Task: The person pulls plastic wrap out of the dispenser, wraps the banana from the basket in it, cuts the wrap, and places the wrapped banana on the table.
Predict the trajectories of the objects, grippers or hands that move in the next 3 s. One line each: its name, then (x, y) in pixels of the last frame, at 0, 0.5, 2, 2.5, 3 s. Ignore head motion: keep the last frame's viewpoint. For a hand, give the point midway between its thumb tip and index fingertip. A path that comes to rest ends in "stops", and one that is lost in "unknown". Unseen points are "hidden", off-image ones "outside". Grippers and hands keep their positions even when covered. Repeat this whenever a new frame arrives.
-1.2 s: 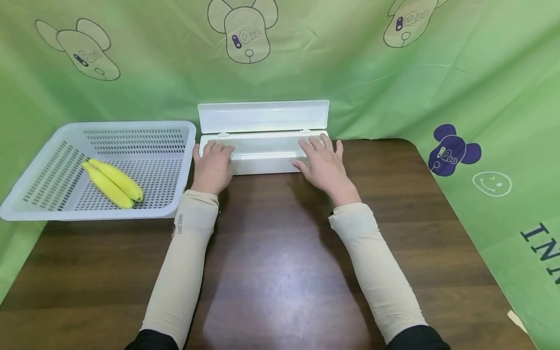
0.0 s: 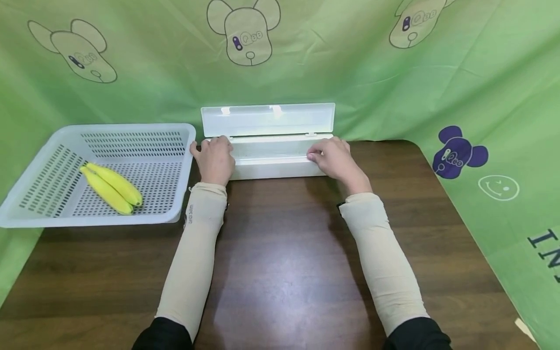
clear plastic wrap sheet: (270, 153) (272, 147) (275, 147) (274, 142) (274, 137)
left hand: (243, 152) (243, 147) (245, 146) (244, 137) (243, 133)
right hand: (323, 157) (323, 143) (330, 144) (333, 135) (333, 130)

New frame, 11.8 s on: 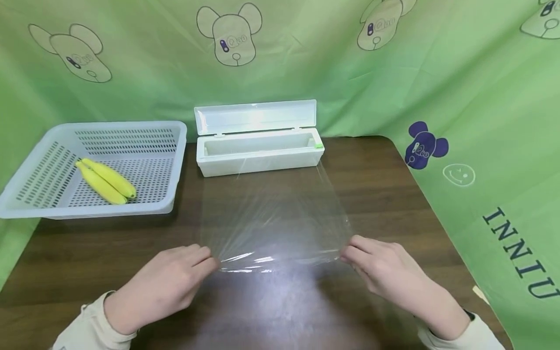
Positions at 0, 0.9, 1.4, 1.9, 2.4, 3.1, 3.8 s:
clear plastic wrap sheet: hidden (269, 219) (267, 211) stops

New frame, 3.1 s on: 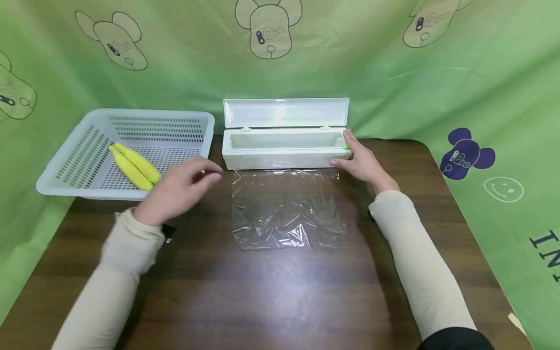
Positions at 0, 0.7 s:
left hand: (235, 173) (133, 116)

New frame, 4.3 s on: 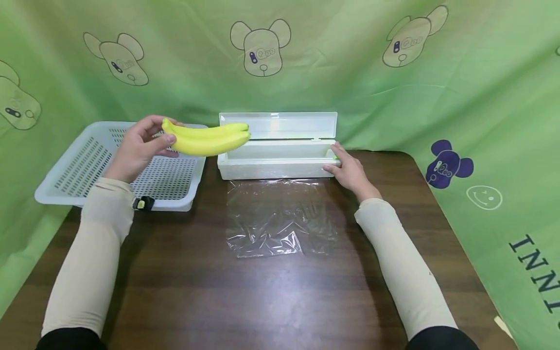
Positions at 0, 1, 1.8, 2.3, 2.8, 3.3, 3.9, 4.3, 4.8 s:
yellow banana bunch: hidden (278, 176) (282, 196) (283, 202) stops
clear plastic wrap sheet: (280, 218) (280, 218) (280, 218) (280, 218) (280, 218) (281, 219) (280, 215) (282, 204) (281, 200)

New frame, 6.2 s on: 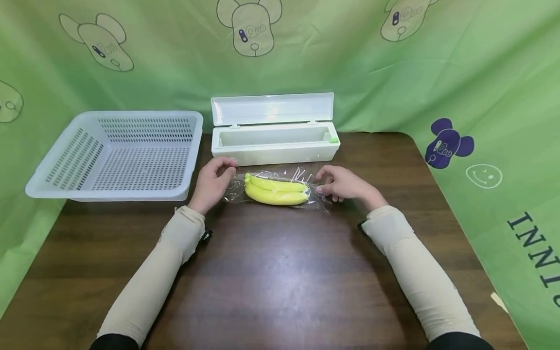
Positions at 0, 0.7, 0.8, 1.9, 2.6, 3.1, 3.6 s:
yellow banana bunch: (277, 192) (276, 191) (276, 191) (275, 184) (274, 178) (277, 174) (277, 174)
clear plastic wrap sheet: (277, 188) (281, 187) (281, 187) (278, 181) (277, 176) (277, 171) (288, 171)
left hand: (253, 168) (264, 177) (263, 176) (264, 171) (262, 169) (255, 159) (309, 130)
right hand: (331, 185) (343, 187) (343, 182) (313, 180) (317, 171) (332, 154) (341, 136)

